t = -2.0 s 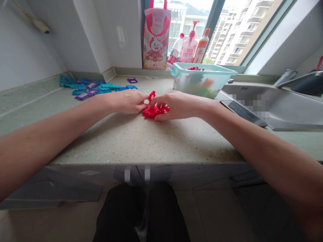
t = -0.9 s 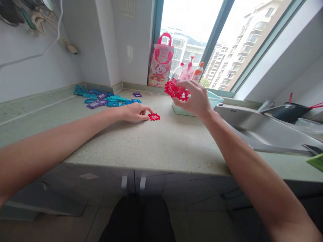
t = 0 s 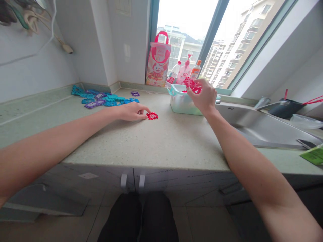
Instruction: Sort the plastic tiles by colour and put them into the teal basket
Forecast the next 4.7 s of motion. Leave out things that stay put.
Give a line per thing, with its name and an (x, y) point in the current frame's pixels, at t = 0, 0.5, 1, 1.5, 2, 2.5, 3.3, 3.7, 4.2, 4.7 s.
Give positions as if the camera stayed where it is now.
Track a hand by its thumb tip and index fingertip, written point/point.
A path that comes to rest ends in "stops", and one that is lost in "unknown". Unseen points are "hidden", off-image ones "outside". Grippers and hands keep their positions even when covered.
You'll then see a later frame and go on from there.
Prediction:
bunch of red tiles: (192, 85) (190, 91) (188, 92) (187, 93) hidden hidden hidden hidden hidden hidden
single red window tile: (152, 116) (152, 116) (152, 116) (153, 118) (159, 102) (187, 89) hidden hidden hidden hidden
right hand: (189, 88)/(192, 83) (188, 90)/(190, 93) (172, 99)/(166, 95) (157, 122)/(153, 118) (164, 107)/(161, 102) (188, 91)/(188, 90) (184, 90)/(186, 98) (187, 89)/(185, 88) (178, 99)/(179, 93) (182, 99)/(186, 94)

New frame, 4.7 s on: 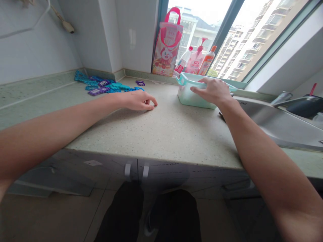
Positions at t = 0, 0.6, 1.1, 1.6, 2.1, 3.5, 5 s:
left hand: (153, 108)/(156, 107) (154, 108)/(156, 107) (153, 108)/(156, 107) (154, 108)/(156, 107) (154, 110)/(157, 107) (154, 110)/(156, 107) (155, 98)/(156, 83)
right hand: (191, 89)/(196, 83) (188, 89)/(189, 81) (182, 90)/(176, 86) (178, 105)/(176, 106) (178, 106)/(176, 106) (175, 109)/(170, 107) (183, 93)/(180, 69)

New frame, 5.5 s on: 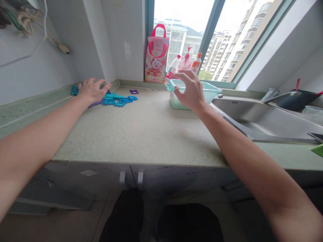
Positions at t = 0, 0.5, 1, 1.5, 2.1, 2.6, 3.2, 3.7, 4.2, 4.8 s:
bunch of teal and blue tiles: (117, 100) (122, 101) (129, 104) (136, 109) (141, 116) stops
small bunch of blue and teal tiles: (75, 91) (75, 91) (75, 91) (75, 91) (75, 91) (75, 91) (75, 91) (75, 91) (90, 95) (90, 94)
left hand: (110, 84)/(106, 81) (123, 100)/(121, 96) (132, 105)/(132, 100) (137, 111)/(143, 104) (96, 81)/(100, 78) (98, 95)/(88, 92) (104, 98)/(93, 97) (126, 102)/(124, 101) (84, 98)/(85, 91) (93, 93)/(88, 92)
right hand: (176, 89)/(170, 74) (174, 93)/(166, 81) (166, 97)/(160, 95) (159, 107)/(153, 107) (159, 106)/(152, 106) (160, 106)/(152, 105) (159, 107)/(153, 107) (159, 113)/(153, 112) (159, 112)/(153, 113) (156, 114)/(150, 114)

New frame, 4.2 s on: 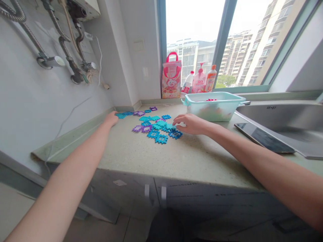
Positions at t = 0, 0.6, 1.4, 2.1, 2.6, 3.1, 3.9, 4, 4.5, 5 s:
bunch of teal and blue tiles: (163, 130) (163, 130) (163, 130) (163, 130) (163, 130) (154, 133) (156, 131) stops
purple window tile: (137, 129) (137, 129) (137, 129) (137, 129) (137, 129) (137, 129) (149, 127) (149, 126) (145, 127) (145, 127)
purple window tile: (146, 129) (146, 129) (146, 129) (146, 129) (146, 129) (146, 129) (162, 146) stops
small bunch of blue and teal tiles: (121, 115) (121, 114) (120, 121) (125, 128) (136, 134) (141, 149) stops
left hand: (117, 118)/(117, 112) (123, 113)/(119, 113) (119, 120)/(120, 120) (125, 124)/(124, 125) (136, 127)/(133, 129) (142, 138)/(139, 140) (150, 128)/(153, 128) (149, 128)/(153, 127) (136, 119)/(136, 114) (138, 121)/(139, 113)
right hand: (177, 126)/(172, 127) (175, 128)/(169, 128) (176, 124)/(172, 118) unknown

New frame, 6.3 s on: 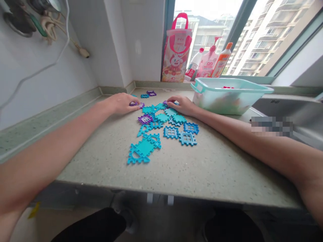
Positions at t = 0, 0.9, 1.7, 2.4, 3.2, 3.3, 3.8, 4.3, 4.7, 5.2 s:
purple window tile: (146, 119) (146, 119) (146, 119) (146, 119) (149, 117) (149, 117) (150, 117) (150, 116) (150, 117) (155, 116)
purple window tile: (167, 104) (170, 104) (171, 106) (171, 105) (170, 110) (170, 110) (171, 107) (167, 111) (168, 112) (168, 105)
purple window tile: (136, 105) (131, 102) (133, 102) (149, 109) (151, 115) (151, 115) (152, 115) (152, 115) (152, 115) (157, 114)
left hand: (141, 108)/(140, 106) (135, 106)/(132, 101) (134, 106)/(131, 103) (146, 113)/(141, 110) (149, 123)/(142, 116) (149, 123)/(142, 116) (150, 123)/(142, 116) (150, 123)/(142, 116) (151, 123)/(142, 116) (154, 121)/(149, 113)
right hand: (167, 103)/(166, 103) (168, 105)/(166, 104) (168, 107)/(167, 106) (168, 106)/(167, 104) (167, 112)/(165, 107) (167, 110)/(165, 105) (166, 115)/(166, 111) (172, 110)/(167, 108) (170, 109)/(165, 106) (169, 109)/(165, 105)

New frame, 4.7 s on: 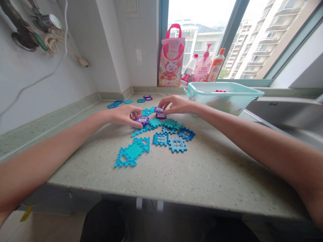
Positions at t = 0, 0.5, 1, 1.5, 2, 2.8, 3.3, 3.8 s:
purple open-frame tile: (148, 98) (148, 98) (148, 98) (148, 98) (147, 95) (144, 105) (142, 104) (143, 102)
purple window tile: (143, 121) (148, 120) (147, 120) (149, 119) (143, 122) (157, 114) (245, 83) (226, 94)
purple window tile: (161, 116) (161, 109) (148, 118) (150, 118) (147, 119) (156, 109) (248, 79) (229, 91)
purple window tile: (143, 120) (149, 118) (146, 120) (149, 118) (146, 120) (156, 109) (248, 80) (228, 92)
left hand: (143, 127)/(136, 120) (147, 125)/(143, 117) (142, 112)/(147, 105) (137, 104)/(142, 101) (152, 97)/(149, 91) (149, 108)/(151, 105) (148, 109)/(144, 103) (147, 107)/(144, 102)
right hand: (163, 113)/(158, 111) (163, 113)/(159, 109) (149, 122)/(145, 119) (147, 124)/(144, 117) (145, 125)/(143, 117) (154, 116)/(153, 104) (241, 81)/(247, 77) (234, 89)/(228, 95)

